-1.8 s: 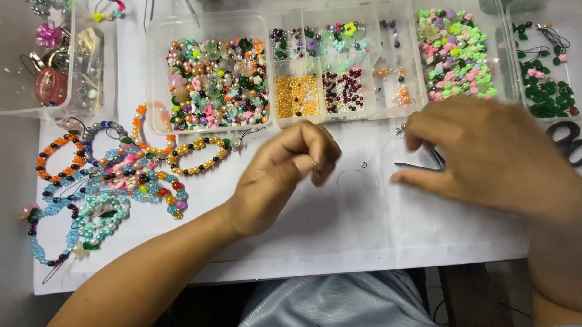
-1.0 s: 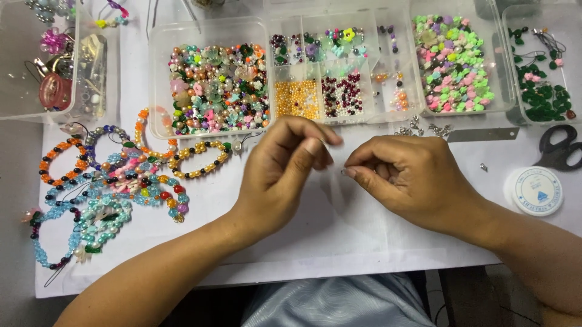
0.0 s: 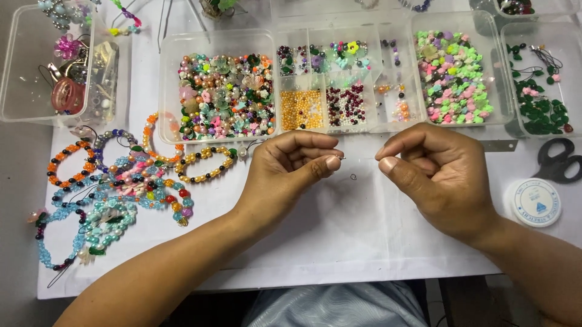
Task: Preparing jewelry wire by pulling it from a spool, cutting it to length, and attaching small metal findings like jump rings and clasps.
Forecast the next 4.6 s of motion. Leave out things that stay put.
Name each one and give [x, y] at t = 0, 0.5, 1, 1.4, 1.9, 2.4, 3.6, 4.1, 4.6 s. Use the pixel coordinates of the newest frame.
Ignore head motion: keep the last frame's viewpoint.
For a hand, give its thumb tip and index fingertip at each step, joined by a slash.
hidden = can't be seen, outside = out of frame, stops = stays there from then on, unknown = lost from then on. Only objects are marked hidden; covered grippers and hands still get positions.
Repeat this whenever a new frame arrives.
small silver metal clasp finding: [343, 158] [337, 160] [338, 161] [345, 172] [344, 168] [346, 169] hidden hidden hidden
short piece of clear beading line: [364, 160] [353, 172] [343, 207] [371, 193] [364, 189] [381, 199] [366, 151] stops
left hand: [336, 164]/[336, 142] [334, 165]/[323, 147] [338, 168]/[315, 147] [349, 183]/[319, 150] [348, 181]/[320, 147] [348, 182]/[324, 153] [336, 163]/[318, 141] stops
right hand: [382, 161]/[383, 160] [371, 168]/[371, 165] [360, 179]/[361, 179] [373, 164]/[373, 160] [365, 166]/[367, 168] [363, 168]/[364, 170] [402, 215]/[419, 196] unknown

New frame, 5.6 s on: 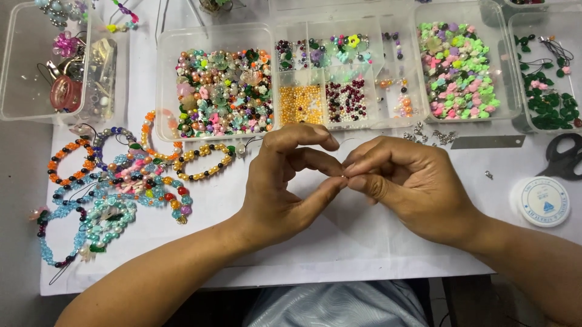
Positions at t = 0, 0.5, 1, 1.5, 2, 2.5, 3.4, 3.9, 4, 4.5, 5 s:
short piece of clear beading line: [347, 150] [355, 171] [360, 183] [346, 149] [365, 169] [350, 154] [347, 163] [349, 171] [348, 172] [350, 166] [341, 158]
left hand: [342, 179]/[318, 137] [343, 172]/[358, 161] [347, 186]/[353, 189] [350, 212]/[362, 207] [348, 186]/[356, 185] [347, 175]/[347, 175] [342, 170]/[343, 168] [340, 169]/[341, 169] [338, 169]/[341, 172] [338, 169]/[346, 168] [316, 144]/[314, 153]
right hand: [351, 183]/[348, 175] [351, 184]/[352, 180] [354, 194]/[349, 192] [353, 226]/[365, 200] [357, 197]/[351, 192] [353, 178]/[361, 171] [353, 169]/[353, 161] [355, 172]/[352, 175] [355, 170]/[352, 177] [354, 166]/[354, 174] [363, 163]/[363, 163]

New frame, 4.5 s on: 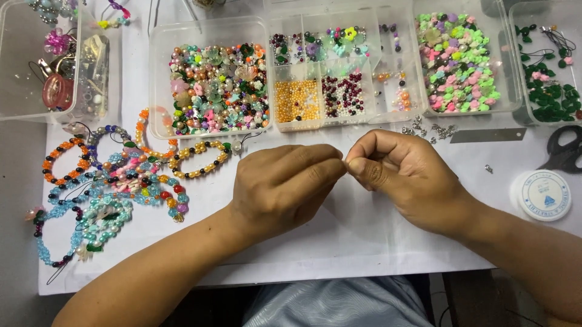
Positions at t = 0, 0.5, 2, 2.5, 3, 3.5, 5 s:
small silver metal clasp finding: hidden [332, 155] [345, 167] [341, 170] [341, 167] [343, 166] [340, 174]
short piece of clear beading line: [346, 163] [336, 155] [352, 147] [349, 148] [354, 148] [346, 158] [342, 171]
left hand: [333, 166]/[341, 165] [311, 141]/[309, 150] [335, 163]/[338, 164] [332, 161]/[334, 164] stops
right hand: [351, 163]/[350, 170] [359, 159]/[359, 159] [348, 166]/[355, 156] [344, 169]/[348, 161] [343, 167]/[350, 161] [347, 162]/[350, 158] [341, 176]/[349, 171]

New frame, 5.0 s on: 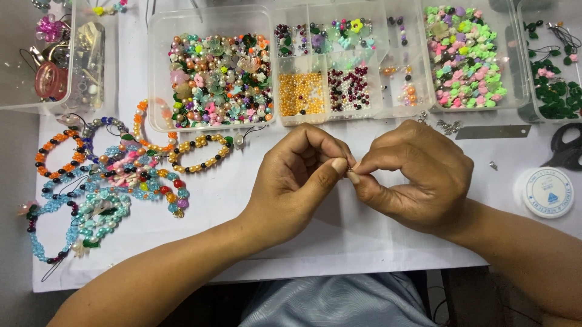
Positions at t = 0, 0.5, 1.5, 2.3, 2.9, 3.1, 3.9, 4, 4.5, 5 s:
small silver metal clasp finding: [350, 170] [353, 170] [353, 161] [358, 156] hidden hidden hidden hidden [358, 175] [355, 171]
short piece of clear beading line: [352, 167] [355, 167] [350, 158] [352, 154] [357, 173] [355, 177] [359, 170] [361, 164] [360, 162] [359, 146]
left hand: [343, 161]/[342, 161] [348, 165]/[345, 164] [338, 155]/[339, 154] [337, 151]/[341, 158] [349, 170]/[352, 169] [351, 167]/[361, 170] [351, 172]/[359, 174] [351, 169]/[356, 172] [351, 168]/[355, 171] [346, 162]/[356, 161]
right hand: [351, 172]/[358, 167] [353, 169]/[362, 168] [360, 168]/[365, 158] [367, 157]/[371, 151] [356, 178]/[358, 168] [350, 196]/[347, 185] [361, 186]/[360, 181] [361, 182]/[362, 177] [362, 176]/[368, 168] [362, 176]/[366, 169]

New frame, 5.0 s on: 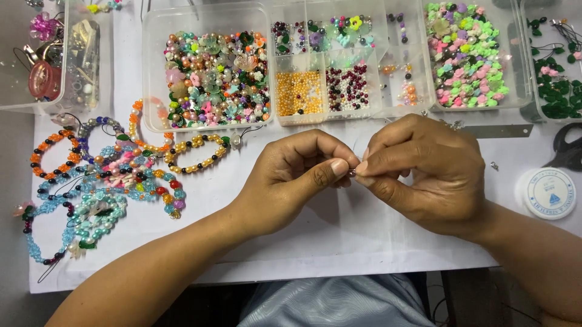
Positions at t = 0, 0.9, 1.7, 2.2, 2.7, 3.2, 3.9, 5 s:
short piece of clear beading line: [356, 147] [356, 164] [347, 163] [352, 161] [352, 165] [354, 150] [360, 176] [366, 178]
left hand: [342, 164]/[353, 163] [349, 171]/[350, 171] [336, 162]/[339, 170] [339, 164]/[340, 170] [344, 170]/[347, 172] [349, 177]/[347, 166] [350, 174]/[359, 175] [353, 190]/[360, 187]
right hand: [359, 178]/[363, 171] [360, 169]/[362, 163] [345, 191]/[349, 182] [360, 167]/[355, 151] [355, 173]/[357, 163] [360, 171]/[362, 163] [370, 167]/[365, 174] [365, 199]/[361, 202]

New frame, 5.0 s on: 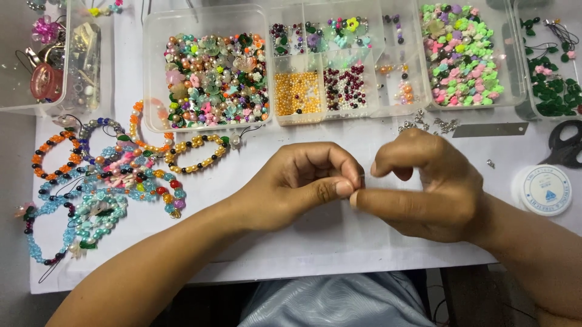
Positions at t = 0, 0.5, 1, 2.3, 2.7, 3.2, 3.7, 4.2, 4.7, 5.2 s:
small silver metal clasp finding: hidden hidden hidden hidden hidden [329, 157] [344, 158] hidden hidden hidden
short piece of clear beading line: [363, 174] [354, 178] [343, 184] [353, 160] [347, 163] [331, 159] [345, 158] [345, 170] [356, 177] [351, 163]
left hand: [350, 186]/[356, 183] [346, 173]/[348, 176] [347, 170]/[346, 168] [344, 165]/[349, 163] [334, 157]/[337, 164] [299, 119]/[305, 127] [320, 138]/[322, 145] [339, 167]/[344, 170] [344, 172]/[353, 178] [346, 164]/[345, 164]
right hand: [362, 195]/[358, 198] [358, 178]/[365, 174] [362, 172]/[361, 158] [359, 159]/[356, 168] [351, 163]/[352, 173] [353, 179]/[352, 184] [360, 161]/[360, 163] [344, 179]/[346, 171] [339, 193]/[340, 190] [354, 170]/[359, 164]

